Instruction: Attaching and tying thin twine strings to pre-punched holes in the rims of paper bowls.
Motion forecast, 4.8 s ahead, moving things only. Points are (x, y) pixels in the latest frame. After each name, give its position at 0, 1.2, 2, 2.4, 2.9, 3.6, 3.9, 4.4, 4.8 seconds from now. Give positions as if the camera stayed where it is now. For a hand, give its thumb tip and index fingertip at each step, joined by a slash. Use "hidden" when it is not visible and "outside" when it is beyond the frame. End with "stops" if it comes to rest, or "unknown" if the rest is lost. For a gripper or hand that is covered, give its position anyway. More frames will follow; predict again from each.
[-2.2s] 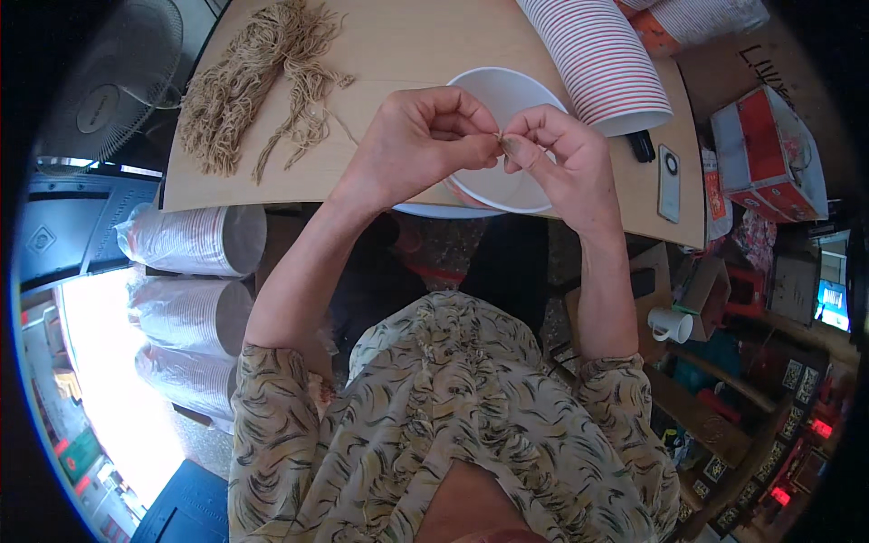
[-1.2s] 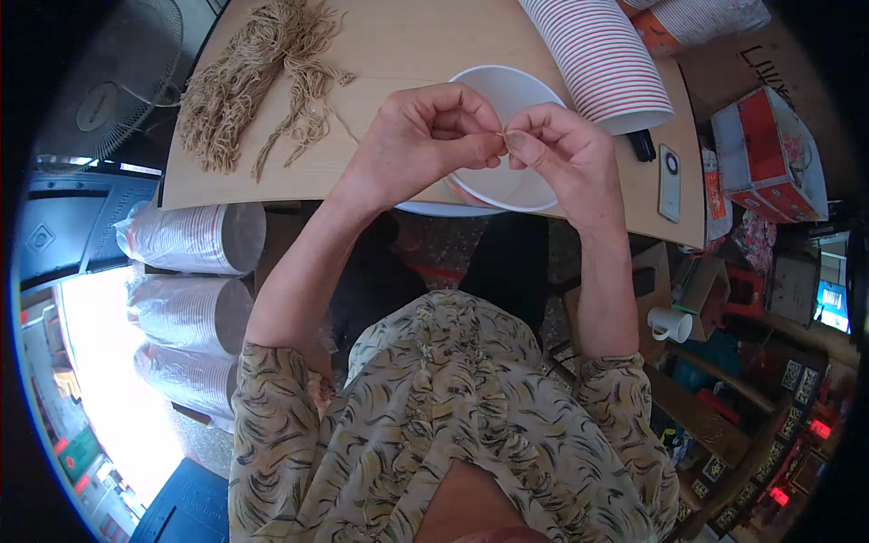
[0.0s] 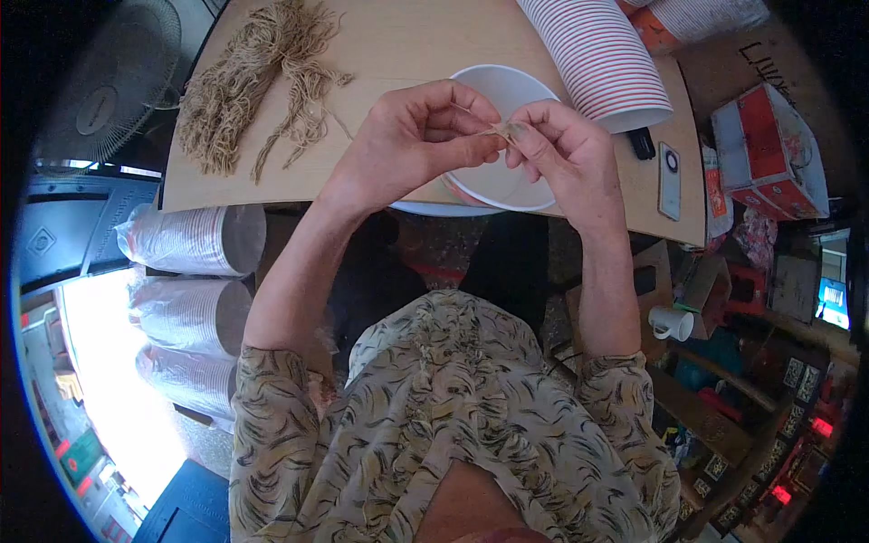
orange paper bowl: (504, 137) (502, 140) (505, 148) (505, 154) (517, 150) (457, 26) outside (417, 7) outside
thin twine string: (500, 130) (500, 131) (522, 121) (510, 122) (563, 125) hidden hidden hidden hidden
left hand: (487, 147)/(493, 123) (477, 128)/(484, 129) (499, 132)/(501, 113) (473, 129)/(470, 117) (469, 127)/(455, 90) outside outside outside/(360, 1) outside
right hand: (517, 129)/(508, 130) (522, 125)/(515, 131) (530, 107)/(525, 110) (544, 123)/(539, 112) (632, 134)/(619, 124) outside outside (458, 28)/outside outside

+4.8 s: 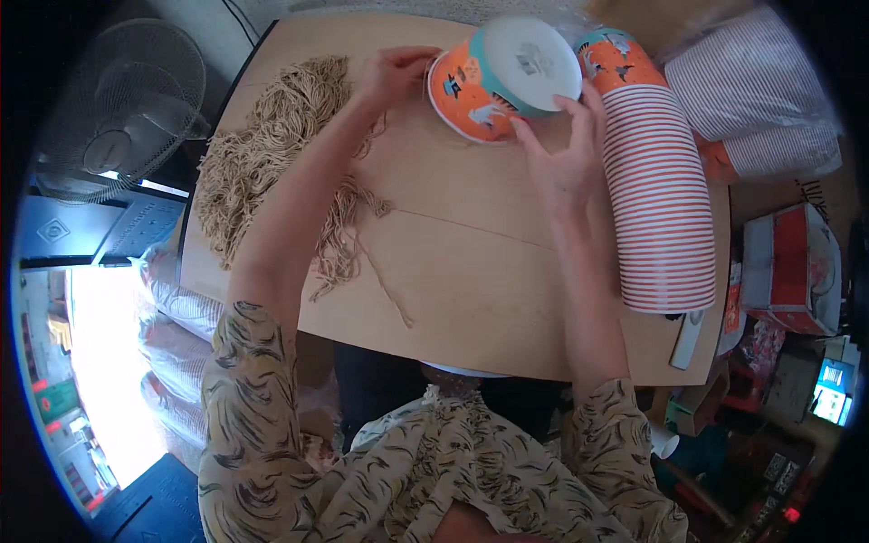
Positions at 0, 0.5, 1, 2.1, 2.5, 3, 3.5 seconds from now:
orange paper bowl: (500, 79) (481, 37) (474, 46) (474, 39) (474, 39) (474, 39) hidden
orange paper bowl: hidden hidden hidden (677, 310) (688, 392) (546, 365) (537, 347)
left hand: (434, 62)/(441, 51) (438, 62)/(441, 49) (453, 30)/outside (664, 295)/(699, 283) (667, 300)/(681, 263) (496, 312)/(516, 284) (475, 266)/(490, 269)
right hand: (517, 119)/(561, 101) (492, 31)/(517, 11) (487, 181)/(487, 153) (683, 297)/(663, 292) (645, 410)/(655, 408) (513, 417)/(569, 419) (564, 390)/(594, 304)

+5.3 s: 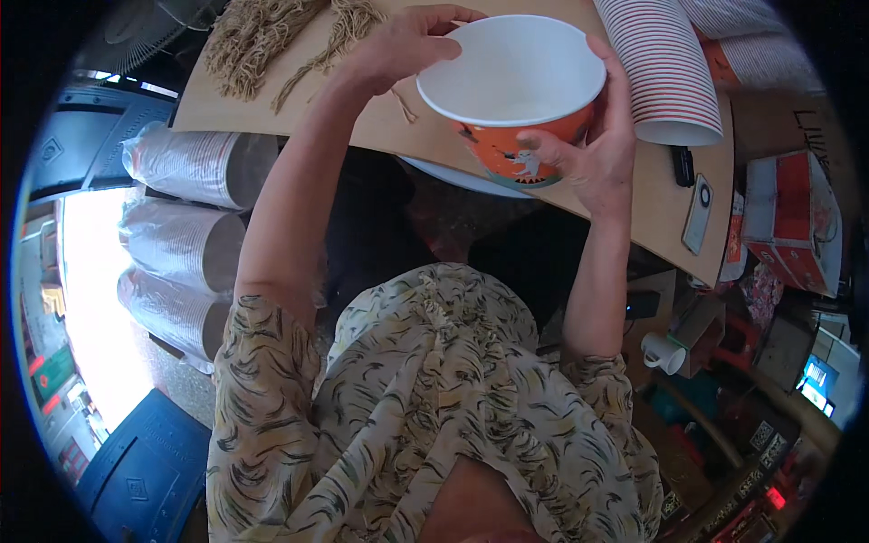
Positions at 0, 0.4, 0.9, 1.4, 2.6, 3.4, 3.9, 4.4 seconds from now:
orange paper bowl: (513, 92) (516, 105) (496, 100) (489, 104) (489, 112) (495, 115) (482, 156) (510, 190)
left hand: (470, 44)/(487, 27) (468, 48)/(475, 38) (497, 35)/(500, 31) (496, 37)/(506, 27) (496, 40)/(507, 29) (502, 47)/(498, 33) (516, 76)/(520, 58) (491, 157)/(487, 149)
right hand: (515, 149)/(582, 45) (549, 157)/(592, 54) (514, 172)/(574, 51) (502, 189)/(562, 72) (502, 200)/(561, 96) (513, 205)/(573, 99) (601, 171)/(604, 105) (515, 239)/(535, 146)

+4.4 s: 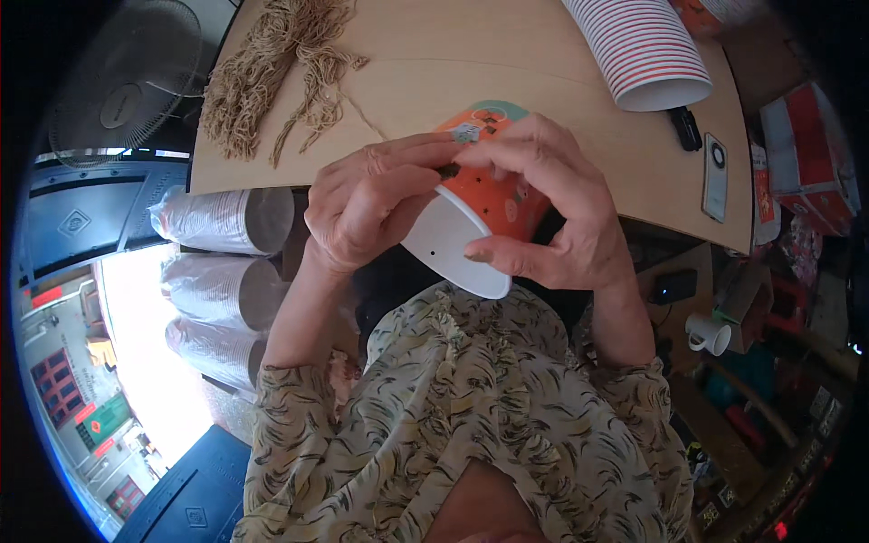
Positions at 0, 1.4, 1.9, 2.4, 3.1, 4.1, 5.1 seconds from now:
orange paper bowl: (478, 201) (494, 76) (474, 55) stops
left hand: (443, 175)/(427, 172) outside (375, 117)/(376, 107) (386, 140)/(384, 135) (365, 171)/(365, 160) (321, 129)/(320, 121) (333, 99)/(333, 84)
right hand: (475, 251)/(472, 156) (499, 185)/(594, 85) (514, 141)/(555, 100) (520, 139)/(537, 108) (368, 115)/(375, 120) (331, 93)/(342, 91) (352, 82)/(352, 89)

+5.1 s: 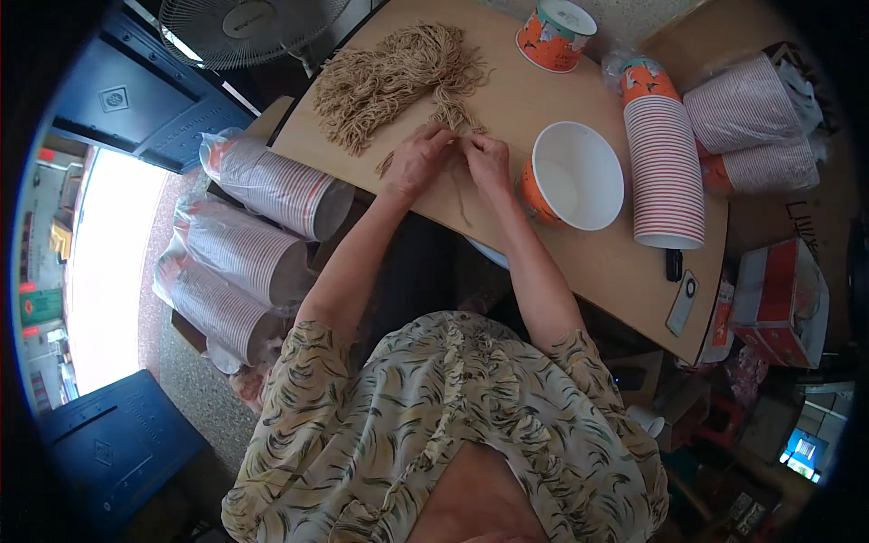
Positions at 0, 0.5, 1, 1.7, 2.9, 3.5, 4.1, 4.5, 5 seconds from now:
thin twine string: hidden (464, 135) (443, 128) (523, 302) (520, 300) (547, 313) (548, 308) (541, 293) (580, 266)
left hand: (447, 147)/(453, 136) (432, 147)/(435, 137) (459, 129)/(463, 102) (500, 257)/(488, 283) (533, 306)/(528, 310) (536, 324)/(541, 319) (537, 307)/(553, 303) (540, 292)/(535, 289) (549, 217)/(569, 205)
right hand: (460, 138)/(455, 142) (467, 138)/(464, 142) (454, 170)/(455, 173) (534, 297)/(535, 296) (542, 297)/(533, 289) (568, 279)/(554, 275) (551, 314)/(534, 321) (551, 307)/(539, 307) (577, 282)/(581, 281)

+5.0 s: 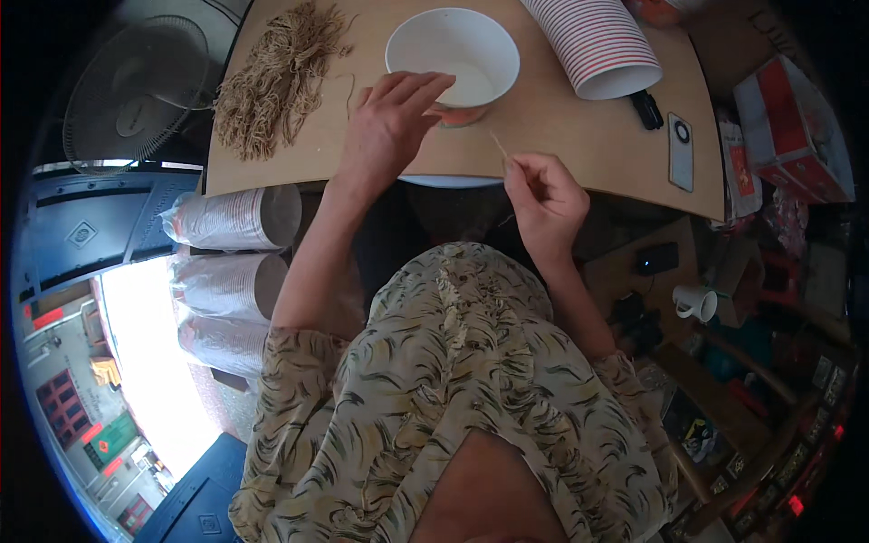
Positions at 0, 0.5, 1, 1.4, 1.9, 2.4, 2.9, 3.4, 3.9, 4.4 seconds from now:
orange paper bowl: (455, 62) (444, 61) (449, 62) (452, 67) (446, 66) (449, 64) (449, 62) (431, 68) (426, 59) (426, 59)
thin twine string: (500, 147) (476, 115) (478, 115) (475, 118) (481, 113) (483, 111) (472, 113) (502, 105) (526, 111) (530, 95)
left hand: (440, 113)/(451, 89) (443, 93)/(440, 84) (449, 98)/(445, 89) (456, 117)/(455, 104) (465, 126)/(468, 118) (468, 121)/(475, 109) (469, 120)/(475, 111) (433, 116)/(432, 107) (534, 86)/(538, 106) (521, 90)/(513, 114)
right hand: (506, 165)/(510, 163) (478, 129)/(486, 129) (479, 124)/(483, 121) (477, 124)/(481, 123) (475, 127)/(480, 126) (485, 117)/(489, 105) (483, 106)/(488, 101) (549, 94)/(544, 92) stops

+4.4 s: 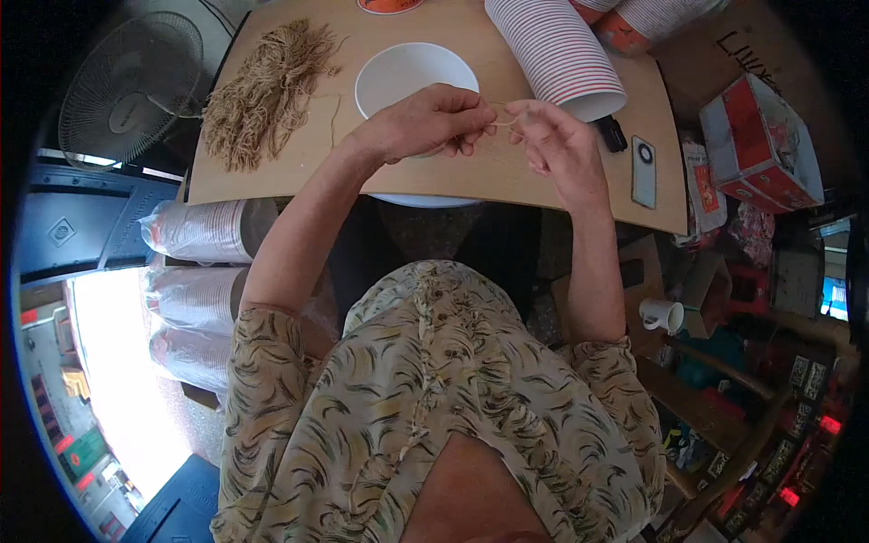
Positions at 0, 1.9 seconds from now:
thin twine string: (502, 118) (473, 118)
left hand: (495, 113)/(486, 136) (464, 138)/(465, 127)
right hand: (521, 121)/(512, 119) (486, 117)/(476, 117)

